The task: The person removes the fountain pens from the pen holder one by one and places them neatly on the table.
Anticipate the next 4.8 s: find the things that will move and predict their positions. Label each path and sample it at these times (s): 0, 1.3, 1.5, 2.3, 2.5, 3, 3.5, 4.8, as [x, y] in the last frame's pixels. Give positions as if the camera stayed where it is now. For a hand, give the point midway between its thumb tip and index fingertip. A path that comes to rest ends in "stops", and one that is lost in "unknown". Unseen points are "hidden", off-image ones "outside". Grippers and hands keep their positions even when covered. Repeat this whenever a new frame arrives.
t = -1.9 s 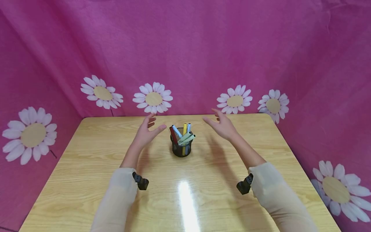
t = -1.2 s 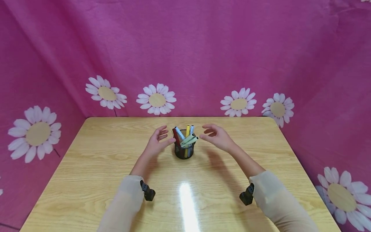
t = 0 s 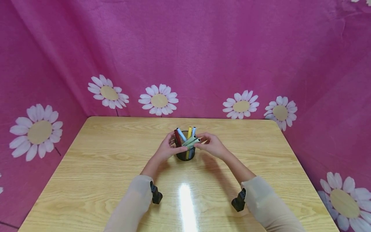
pale green fountain pen: [192, 143] [193, 143] [194, 142] [198, 135] [198, 132] [202, 126] [211, 125] [219, 142]
right hand: [197, 140] [194, 142] [195, 140] [200, 127] [199, 124] [205, 115] [211, 111] [216, 128]

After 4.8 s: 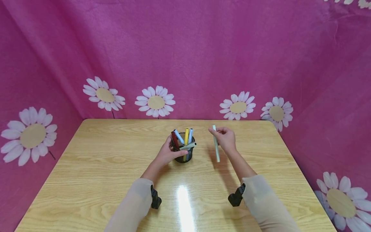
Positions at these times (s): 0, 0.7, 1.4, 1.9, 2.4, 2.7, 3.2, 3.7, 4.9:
pale green fountain pen: [216, 144] [212, 150] [209, 153] [207, 154] [206, 156] stops
right hand: [213, 130] [210, 136] [207, 138] [206, 139] [204, 142] stops

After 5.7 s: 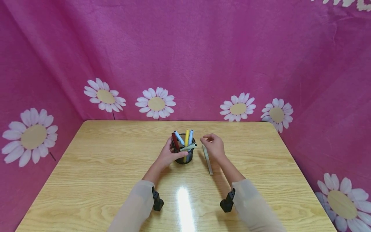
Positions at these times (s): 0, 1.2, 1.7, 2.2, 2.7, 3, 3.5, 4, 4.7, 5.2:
pale green fountain pen: [188, 148] [188, 148] [188, 148] [188, 148] [189, 145] [191, 141] [192, 134] [194, 130] [200, 132] [203, 133]
right hand: [204, 137] [197, 143] [192, 146] [191, 147] [194, 140] [196, 135] [196, 125] [199, 120] [202, 118] [204, 119]

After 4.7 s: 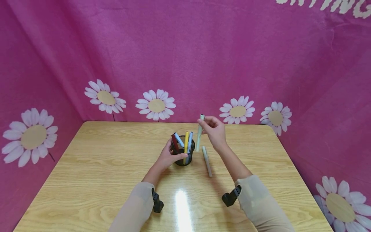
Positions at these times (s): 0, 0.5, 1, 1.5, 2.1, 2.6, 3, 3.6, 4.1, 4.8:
pale green fountain pen: [200, 133] [203, 135] [206, 136] [209, 139] [212, 142] [214, 146] [216, 148] [218, 151] [218, 154] [218, 156]
right hand: [202, 120] [204, 121] [207, 122] [209, 125] [212, 128] [214, 131] [216, 133] [217, 136] [218, 139] [217, 141]

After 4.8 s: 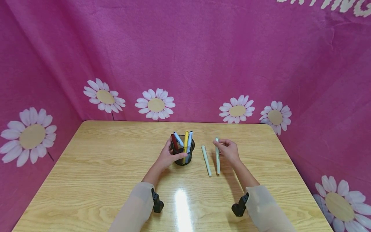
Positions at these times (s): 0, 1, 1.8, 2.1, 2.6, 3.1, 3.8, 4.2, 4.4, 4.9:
right hand: [216, 141] [215, 143] [213, 146] stops

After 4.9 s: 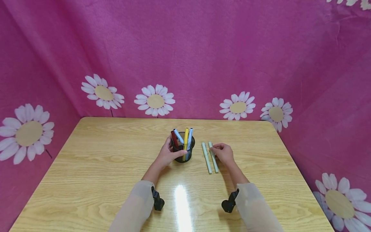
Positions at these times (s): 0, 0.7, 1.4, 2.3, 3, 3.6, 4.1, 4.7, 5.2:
light blue fountain pen: [190, 138] [190, 138] [190, 138] [190, 138] [189, 140] [191, 138] [193, 134] [197, 127] [200, 125]
right hand: [213, 146] [214, 143] [207, 134] [193, 131] [190, 133] [193, 131] [196, 125] [201, 116] [204, 113]

